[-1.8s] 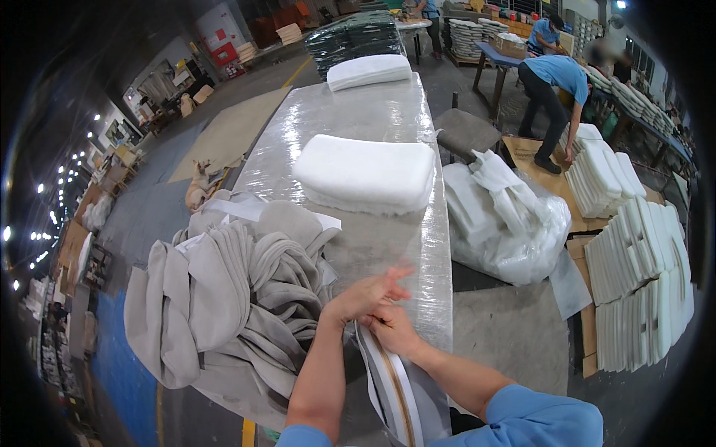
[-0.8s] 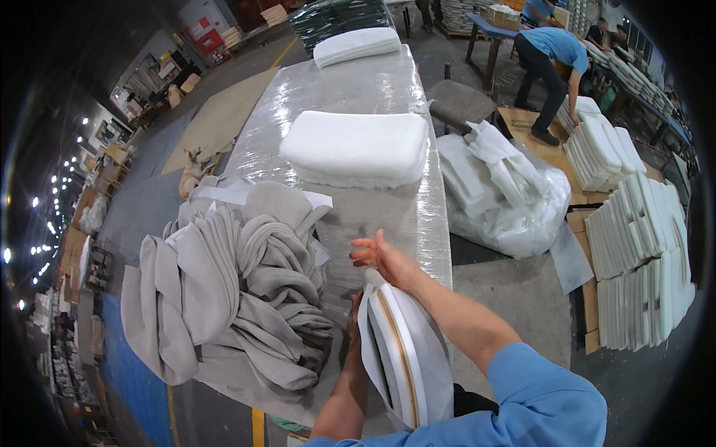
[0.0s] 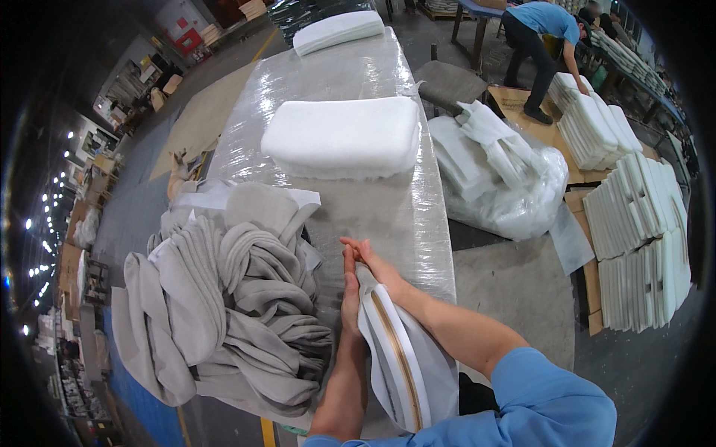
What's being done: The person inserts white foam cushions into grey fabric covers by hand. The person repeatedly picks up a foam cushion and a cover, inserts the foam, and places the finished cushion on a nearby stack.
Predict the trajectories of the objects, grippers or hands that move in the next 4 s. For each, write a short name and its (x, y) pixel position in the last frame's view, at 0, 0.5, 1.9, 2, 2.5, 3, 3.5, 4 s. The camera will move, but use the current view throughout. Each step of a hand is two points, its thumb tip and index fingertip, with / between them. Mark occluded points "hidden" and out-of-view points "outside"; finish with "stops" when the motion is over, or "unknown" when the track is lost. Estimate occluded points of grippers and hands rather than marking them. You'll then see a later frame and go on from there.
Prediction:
cushion in grey fabric cover: (403, 352) (398, 353) (414, 414) (416, 413) (424, 399) (424, 399) (414, 404) (391, 410)
left hand: (342, 274)/(350, 249) (331, 266)/(332, 242) outside outside (386, 404)/(365, 393) (374, 387)/(373, 392) outside/(358, 443) outside
right hand: (363, 239)/(338, 241) (345, 247)/(334, 237) (461, 339)/(454, 349) (457, 344)/(452, 349) (407, 349)/(413, 338) (399, 345)/(402, 341) (446, 317)/(438, 330) (440, 310)/(424, 330)

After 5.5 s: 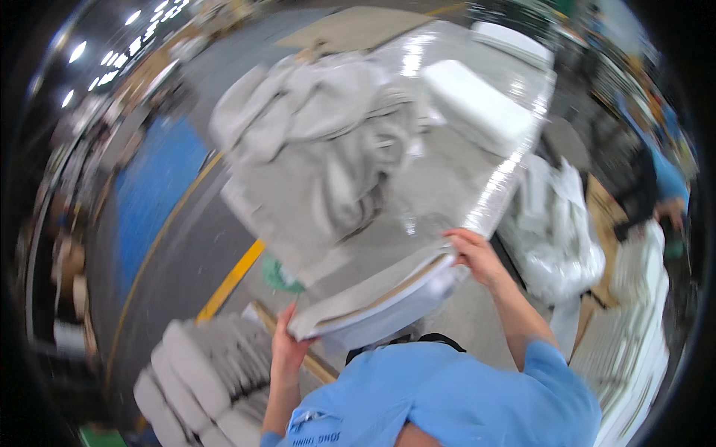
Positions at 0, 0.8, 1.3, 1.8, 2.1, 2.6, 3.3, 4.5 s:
cushion in grey fabric cover: (378, 302) (401, 289) (387, 307) (295, 340) (179, 354) (172, 363) stops
white foam cushion: (481, 101) (481, 101) (481, 101) (481, 101) (481, 101) (481, 101) (481, 101) (494, 51)
left hand: (282, 311)/(298, 303) (327, 333)/(319, 313) (330, 329)/(344, 321) (238, 384)/(245, 378) (168, 430)/(166, 420) (229, 443)/(228, 436) (259, 336)/(265, 326) (337, 333)/(336, 328)
right hand: (453, 236)/(442, 234) (468, 214)/(453, 213) (449, 234)/(445, 232) (325, 294)/(318, 283) (201, 317)/(198, 309) (212, 333)/(218, 326) (400, 303)/(396, 307) (536, 59)/(548, 64)

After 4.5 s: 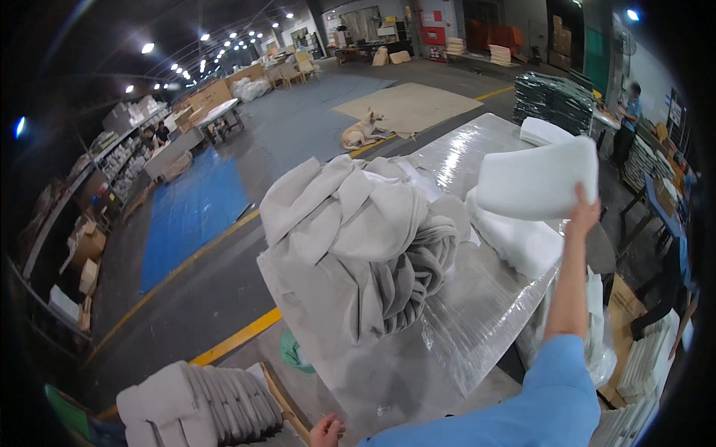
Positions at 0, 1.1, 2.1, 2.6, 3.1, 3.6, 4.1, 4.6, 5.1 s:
white foam cushion: (537, 181) (361, 436) stops
grey fabric cover: hidden (291, 294) (232, 343) (267, 359) (284, 367) (294, 368) (276, 364) (309, 383) (371, 417)
left hand: (339, 422)/(338, 416) (324, 426)/(321, 411) (279, 399)/(264, 387) (254, 380)/(251, 355) (250, 394)/(296, 370) (238, 385)/(272, 360) (214, 382)/(216, 363) (224, 388)/(233, 371) (300, 414)/(310, 402)
right hand: (574, 184)/(585, 187) (304, 306)/(289, 276) (224, 289)/(223, 279) (244, 305)/(237, 302) (280, 306)/(275, 300) (336, 365)/(317, 339) (352, 329)/(347, 329) (397, 347)/(392, 341) (461, 396)/(461, 387)

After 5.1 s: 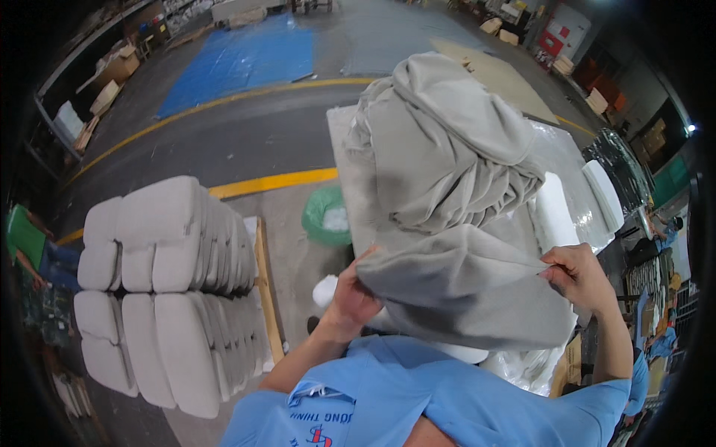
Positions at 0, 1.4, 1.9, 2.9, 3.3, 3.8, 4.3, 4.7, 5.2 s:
white foam cushion: (397, 326) (397, 326) (397, 326) (329, 286) (395, 313) (476, 341) (474, 341) stops
grey fabric cover: (464, 285) (522, 280) (452, 302) (391, 298) (386, 294) (402, 294) (410, 289) (405, 290) (394, 288)
left hand: (365, 263)/(387, 252) (455, 263)/(469, 251) (395, 276)/(408, 282) (319, 298)/(332, 298) (327, 290)/(324, 285) (334, 301)/(337, 280) (339, 293)/(346, 280) (337, 289)/(343, 284) (379, 232)/(384, 232)
right hand: (550, 290)/(552, 282) (573, 271)/(580, 258) (399, 279)/(387, 287) (329, 282)/(330, 285) (345, 265)/(342, 266) (485, 325)/(478, 298) (492, 320)/(497, 309) (495, 334)/(497, 318) (485, 362)/(488, 354)

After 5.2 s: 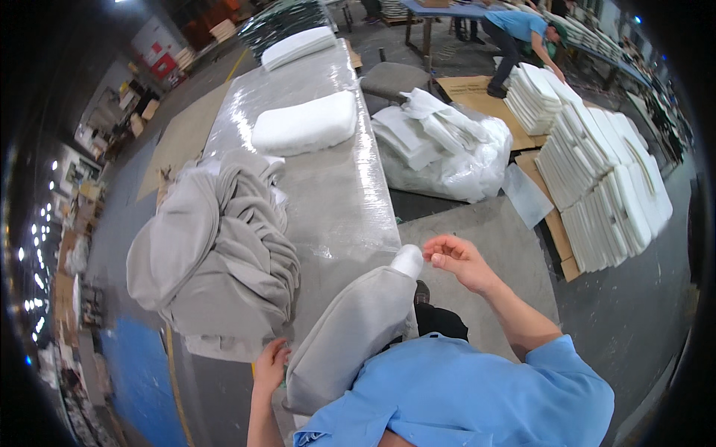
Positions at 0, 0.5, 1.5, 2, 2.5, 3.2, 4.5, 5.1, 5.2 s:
grey fabric cover: (347, 335) (364, 339) (361, 339) (355, 344) (351, 338) (358, 335) (370, 312) (372, 298) (373, 302)
left hand: (289, 351)/(290, 343) (363, 335)/(385, 300) (399, 301)/(397, 311) (404, 324)/(400, 314) (394, 314)/(386, 311) (408, 299)/(394, 302) (413, 268)/(407, 265) (396, 251)/(398, 251) (395, 258)/(395, 254)
right hand: (429, 264)/(421, 258) (414, 293)/(391, 304) (407, 302)/(405, 293) (408, 322)/(391, 310) (413, 303)/(408, 309) (420, 294)/(421, 298) (415, 273)/(413, 278) (410, 273)/(410, 277) (410, 277)/(413, 277)

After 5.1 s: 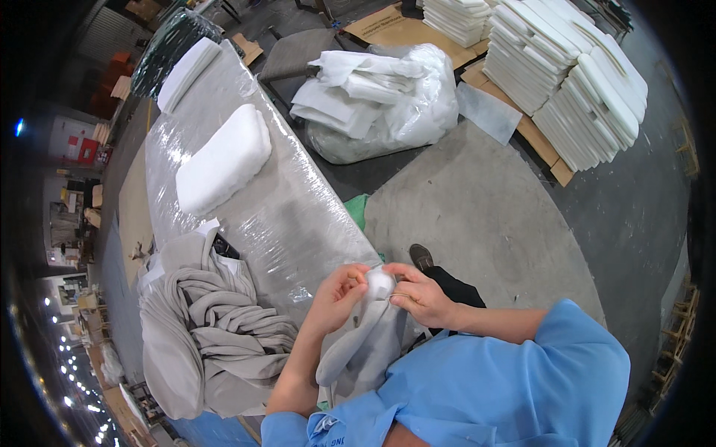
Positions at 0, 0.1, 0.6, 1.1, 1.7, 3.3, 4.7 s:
white foam cushion: (379, 285) (378, 288) (381, 291) (379, 276) hidden (392, 344) (356, 359)
grey fabric cover: (364, 346) (366, 352) (371, 364) (373, 339) (376, 323) (387, 337) (357, 352)
left hand: (367, 285)/(369, 284) (369, 297)/(367, 292) (391, 324)/(377, 322) (384, 284)/(379, 284) (393, 262)/(394, 275) (351, 354)/(353, 355) (331, 325)/(336, 322)
right hand: (392, 302)/(394, 302) (393, 307)/(397, 303) (396, 312)/(402, 306) (391, 280)/(385, 279) (400, 264)/(397, 272) (415, 261)/(406, 258) (406, 394)/(385, 372)

